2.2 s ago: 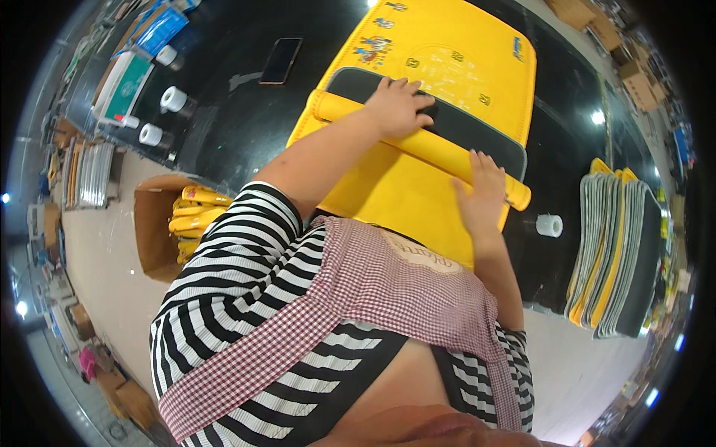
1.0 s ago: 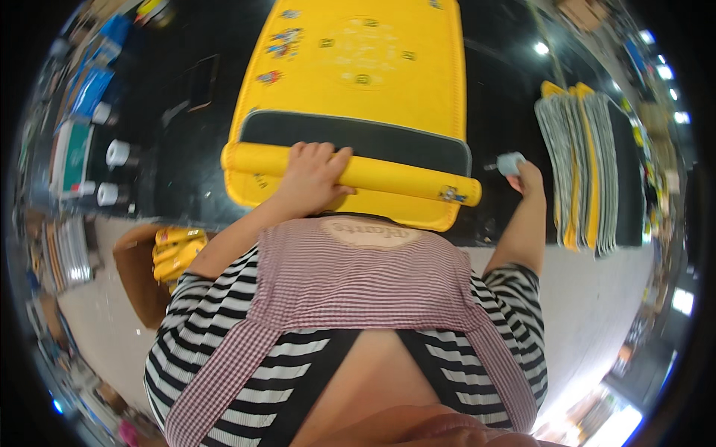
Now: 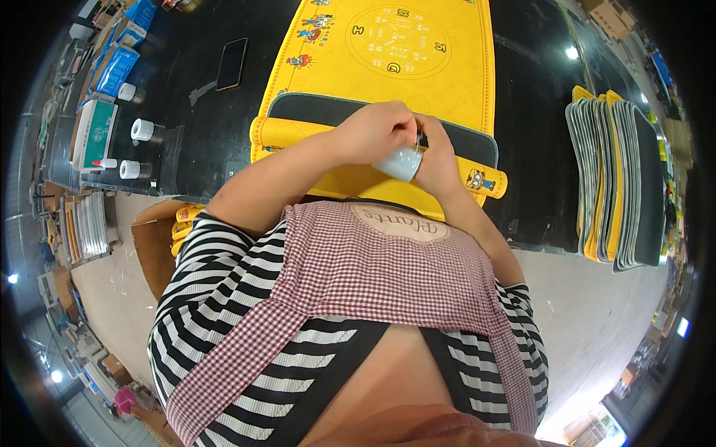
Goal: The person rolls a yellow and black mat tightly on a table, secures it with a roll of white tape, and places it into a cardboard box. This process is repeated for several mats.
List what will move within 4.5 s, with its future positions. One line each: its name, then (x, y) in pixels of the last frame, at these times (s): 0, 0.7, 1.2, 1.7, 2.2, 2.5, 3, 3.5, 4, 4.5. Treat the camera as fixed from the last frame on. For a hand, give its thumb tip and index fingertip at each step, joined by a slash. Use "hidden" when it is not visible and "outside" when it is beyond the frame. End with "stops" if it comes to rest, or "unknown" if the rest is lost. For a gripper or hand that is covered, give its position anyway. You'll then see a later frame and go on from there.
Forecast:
yellow and black mat: (380, 151) (378, 136) (386, 87) (398, 57) (386, 102) (388, 67) (386, 40) (377, 98) (140, 195) (179, 257)
white tape roll: (399, 162) (387, 149) (393, 114) (416, 37) (399, 157) (408, 49) (395, 60) (434, 183) (535, 183) (529, 171)
left hand: (408, 138)/(409, 134) (356, 168)/(363, 135) (378, 103)/(385, 75) (386, 75)/(392, 47) (373, 98)/(374, 78) (377, 92)/(379, 65) (380, 67)/(376, 45) (382, 111)/(367, 93) (136, 172)/(136, 183) (237, 162)/(226, 156)
right hand: (390, 154)/(412, 119) (393, 141)/(397, 95) (394, 107)/(396, 85) (413, 49)/(412, 38) (398, 147)/(394, 117) (397, 62)/(399, 45) (391, 72)/(388, 51) (419, 183)/(412, 165) (543, 183)/(536, 188) (537, 166)/(543, 162)

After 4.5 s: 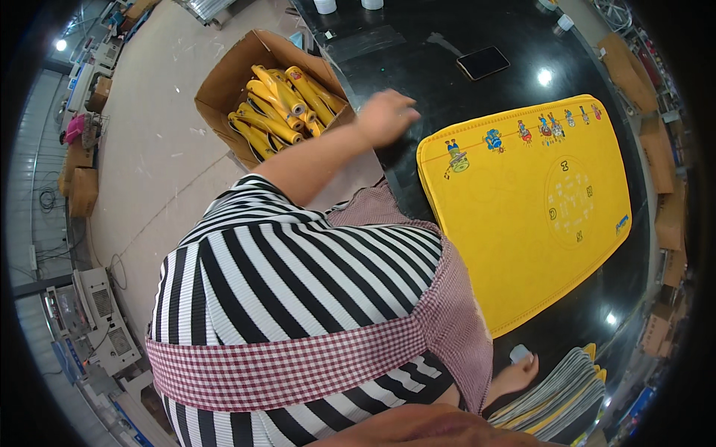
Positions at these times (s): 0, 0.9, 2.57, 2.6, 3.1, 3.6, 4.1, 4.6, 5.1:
yellow and black mat: (537, 210) (557, 180) (546, 224) (557, 221) (590, 185) (543, 207) (541, 211) (525, 211) (517, 215)
left hand: (411, 116)/(408, 100) (495, 223)/(511, 226) (488, 175)/(490, 175) (527, 160)/(528, 158) (534, 137)/(549, 146) (432, 190)/(438, 194) (506, 178)/(515, 180) (465, 217)/(482, 212) (455, 216)/(460, 217)
right hand: (526, 358)/(530, 360) (527, 259)/(531, 255) (531, 315)/(534, 309) (554, 309)/(555, 303) (589, 319)/(600, 310) (494, 322)/(512, 314) (519, 304)/(535, 295) (484, 286)/(499, 275) (472, 288)/(476, 281)

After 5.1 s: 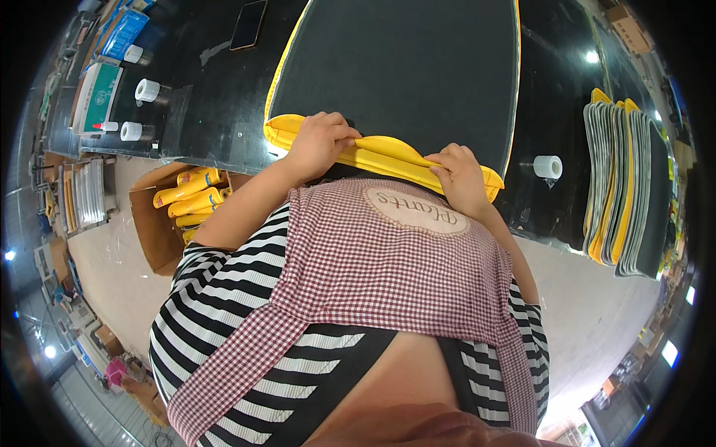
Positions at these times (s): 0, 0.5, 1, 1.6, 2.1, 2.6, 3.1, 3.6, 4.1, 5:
yellow and black mat: (401, 76) (400, 71) (400, 71) (401, 74) (400, 72) (401, 72) (401, 72) (402, 73) (407, 66) (406, 32)
left hand: (351, 141)/(356, 136) (356, 125)/(351, 120) (357, 131)/(354, 125) (354, 133)/(353, 131) (359, 127)/(344, 118) (348, 131)/(341, 121) (326, 115)/(315, 107) (328, 119)/(316, 111) (323, 103)/(329, 95) (387, 37)/(377, 14)
right hand: (434, 167)/(431, 158) (439, 151)/(445, 148) (434, 160)/(423, 144) (431, 159)/(415, 154) (435, 156)/(441, 150) (456, 171)/(441, 151) (464, 160)/(467, 152) (466, 170)/(470, 163) (478, 149)/(475, 140) (477, 97)/(481, 90)

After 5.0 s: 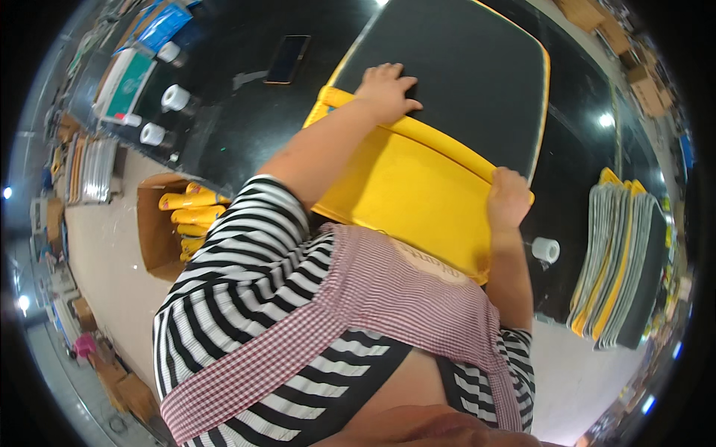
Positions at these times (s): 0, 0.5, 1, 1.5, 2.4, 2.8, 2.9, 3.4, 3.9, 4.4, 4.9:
yellow and black mat: (436, 101) (442, 110) (433, 128) (414, 163) (447, 114) (425, 181) (416, 204) (410, 208) (412, 196) (443, 136) (444, 136)
left hand: (418, 103)/(412, 76) (410, 116)/(413, 91) (395, 158)/(399, 137) (393, 205)/(397, 165) (431, 127)/(437, 100) (404, 197)/(412, 166) (386, 204)/(389, 176) (316, 166)/(306, 147) (378, 222)/(397, 196) (455, 144)/(454, 125) (438, 148)/(450, 123)
right hand: (491, 176)/(497, 169) (478, 157)/(500, 132) (472, 195)/(483, 180) (465, 236)/(480, 211) (470, 139)/(488, 132) (448, 219)/(467, 197) (442, 244)/(460, 219) (496, 257)/(506, 245) (506, 230)/(519, 215) (565, 221)/(572, 214) (549, 243)/(549, 240)

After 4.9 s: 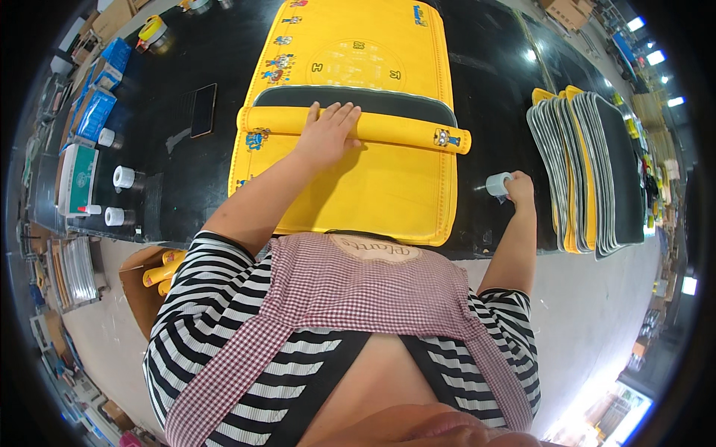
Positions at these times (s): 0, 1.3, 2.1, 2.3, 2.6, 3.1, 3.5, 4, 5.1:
yellow and black mat: (356, 123) (348, 178) (346, 185) (346, 170) (345, 137) (342, 103) (342, 91) (345, 135) (276, 49)
white tape roll: (499, 184) (373, 159) (357, 213) (355, 175) (359, 169) (351, 79) (358, 80) (352, 180) (482, 177)
left hand: (355, 136)/(357, 109) (348, 192)/(349, 156) (318, 153)/(312, 142) (321, 202)/(327, 180) (340, 158)/(325, 127) (347, 112)/(330, 90) (349, 109)/(342, 88) (346, 138)/(339, 121) (259, 95)/(241, 90)
right hand: (508, 181)/(507, 178) (373, 152)/(368, 155) (362, 195)/(359, 148) (359, 169)/(354, 123) (356, 168)/(351, 149) (347, 93)/(350, 82) (362, 96)/(360, 79) (359, 172)/(355, 147) (483, 179)/(482, 170)

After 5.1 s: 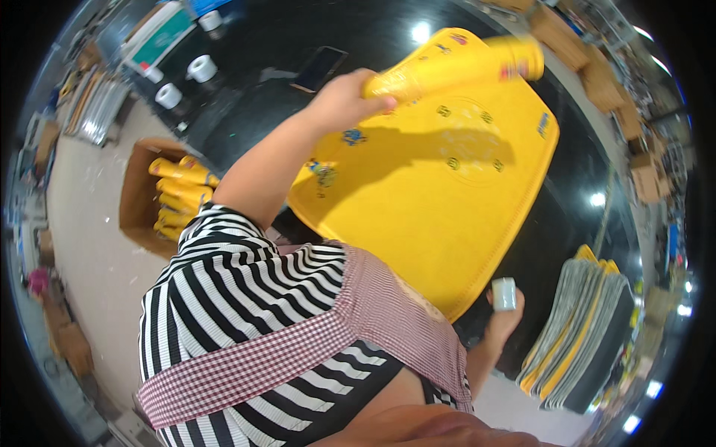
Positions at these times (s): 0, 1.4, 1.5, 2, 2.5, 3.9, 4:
yellow and black mat: (447, 162) (444, 155) (435, 163) (413, 160) (539, 135) (440, 207) (437, 209)
white tape roll: (505, 294) (502, 327) stops
left hand: (389, 101)/(372, 81) (394, 227)/(418, 213) (391, 230)/(405, 203) (417, 262)/(423, 244) (392, 46)/(401, 37) (368, 197)/(386, 188) (367, 202)/(384, 193)
right hand: (502, 293)/(505, 285) (416, 172)/(417, 164) (419, 163)/(420, 151) (426, 55)/(432, 51) (595, 211)/(601, 191) (432, 252)/(442, 234) (429, 255)/(439, 237)

